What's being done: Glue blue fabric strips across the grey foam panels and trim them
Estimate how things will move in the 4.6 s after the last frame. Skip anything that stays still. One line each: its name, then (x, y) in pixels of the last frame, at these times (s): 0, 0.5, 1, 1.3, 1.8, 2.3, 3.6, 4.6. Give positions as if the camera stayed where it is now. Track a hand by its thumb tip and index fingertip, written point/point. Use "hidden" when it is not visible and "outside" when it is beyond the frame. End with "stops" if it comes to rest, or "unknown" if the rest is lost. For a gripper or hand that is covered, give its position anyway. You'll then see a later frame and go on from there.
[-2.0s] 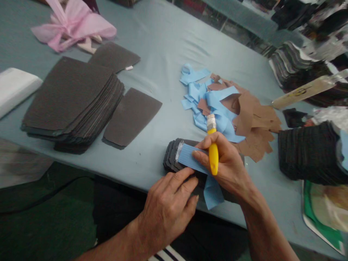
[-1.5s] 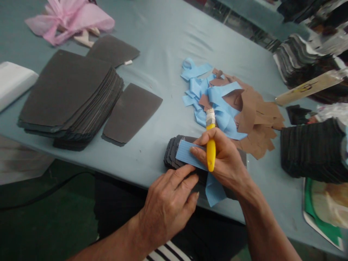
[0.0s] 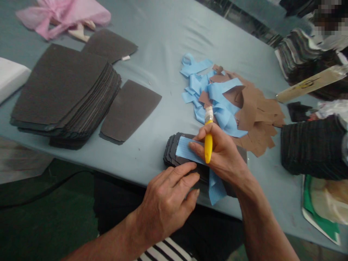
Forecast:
yellow-handled glue brush: (209, 135) (208, 134) (209, 135) (209, 135) (210, 134) (207, 134) (207, 132) (270, 153)
blue fabric strip: (198, 154) (198, 153) (200, 153) (200, 153) (199, 154) (197, 154) (195, 156) (215, 155)
left hand: (193, 185)/(200, 178) (182, 169)/(189, 158) (176, 143)/(173, 124) (177, 144)/(175, 125) (177, 145)/(175, 130) (177, 145)/(176, 134) (178, 145)/(185, 139) (180, 144)/(183, 137)
right hand: (190, 145)/(200, 141) (190, 145)/(199, 140) (188, 143)/(199, 140) (188, 143)/(199, 140) (191, 143)/(199, 140) (190, 142)/(197, 140) (191, 141)/(197, 139) (245, 156)/(252, 157)

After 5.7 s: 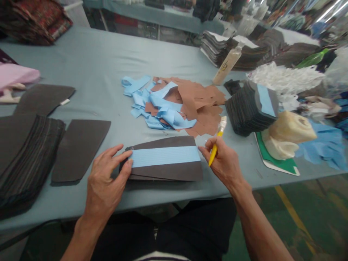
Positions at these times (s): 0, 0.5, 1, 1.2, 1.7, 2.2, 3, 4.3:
yellow-handled glue brush: (217, 141) (214, 149) (211, 157) (212, 156) (214, 157) (218, 158) (213, 167) (230, 165)
grey foam panel: (80, 150) (80, 150) (82, 148) (77, 146) (105, 131) (170, 151) (168, 157) (168, 159)
left hand: (128, 160)/(132, 153) (106, 163)/(105, 151) (91, 156)/(87, 148) (81, 159)/(91, 153) (95, 139)/(98, 130) (156, 165)/(171, 159) (153, 176)/(160, 138) (182, 190)/(183, 164)

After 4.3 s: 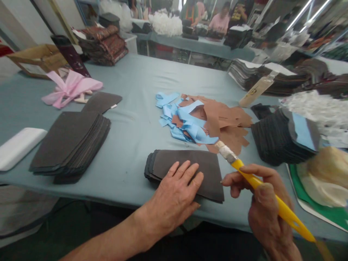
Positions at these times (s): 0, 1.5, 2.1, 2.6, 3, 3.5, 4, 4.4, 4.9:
yellow-handled glue brush: (258, 186) (179, 158) (178, 154) (177, 154) (178, 154) (178, 158) (177, 161) (180, 163) (186, 161)
left hand: (198, 203)/(203, 176) (196, 193)/(202, 178) stops
right hand: (260, 180)/(241, 174) (168, 147)/(170, 160) (165, 144)/(168, 158) (165, 144)/(170, 157) (165, 142)/(170, 156) (166, 147)/(169, 164) (166, 149)/(168, 165) (167, 155)/(170, 168) (173, 154)/(174, 164)

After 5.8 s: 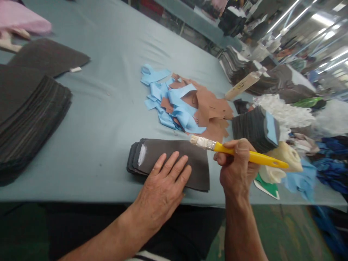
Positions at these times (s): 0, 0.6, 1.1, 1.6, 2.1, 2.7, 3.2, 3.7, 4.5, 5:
yellow-handled glue brush: (237, 152) (256, 168) (243, 167) (248, 170) (242, 166) (250, 166) (239, 169) (236, 172) (246, 171) (236, 169)
left hand: (185, 187)/(192, 167) (182, 182)/(191, 167) stops
right hand: (241, 138)/(225, 148) (263, 156)/(243, 165) (249, 155)/(230, 166) (255, 158)/(232, 167) (252, 153)/(231, 164) (262, 158)/(236, 160) (244, 167)/(229, 169) (233, 168)/(227, 172) (244, 169)/(238, 167) (236, 165)/(229, 166)

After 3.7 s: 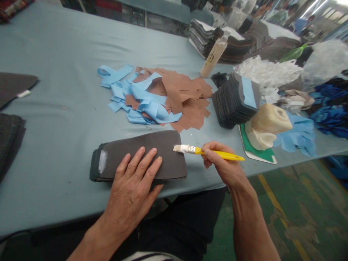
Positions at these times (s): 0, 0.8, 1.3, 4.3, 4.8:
yellow-handled glue brush: (208, 152) (219, 148) (210, 149) (210, 119) (141, 95)
blue fabric strip: (154, 109) (154, 109) (154, 109) (104, 78) (83, 112)
left hand: (158, 177)/(162, 159) (157, 177)/(162, 159) (157, 177)/(162, 159) (61, 12)/(85, 66) unknown
right hand: (202, 150)/(201, 155) (215, 146)/(213, 146) (207, 144)/(205, 147) (184, 118)/(178, 124) unknown

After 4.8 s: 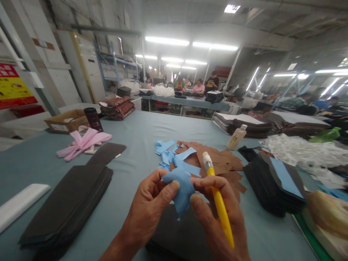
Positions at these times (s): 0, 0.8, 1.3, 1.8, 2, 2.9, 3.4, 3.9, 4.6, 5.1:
yellow-handled glue brush: (217, 196) (186, 217) (185, 215) (178, 209) (176, 209) (175, 206) stops
blue fabric strip: (181, 190) (174, 242) (178, 238) (177, 233) (176, 233) (175, 230) stops
left hand: (182, 183)/(178, 188) outside/(171, 254) outside outside/(171, 260) outside/(171, 259) outside/(174, 251) outside/(174, 250) outside/(174, 249) stops
right hand: (193, 193)/(198, 188) (168, 224)/(176, 221) (169, 220)/(177, 219) (166, 221)/(171, 217) (164, 221)/(169, 217) (165, 219)/(167, 217) (167, 220)/(167, 214) (164, 218)/(166, 213) stops

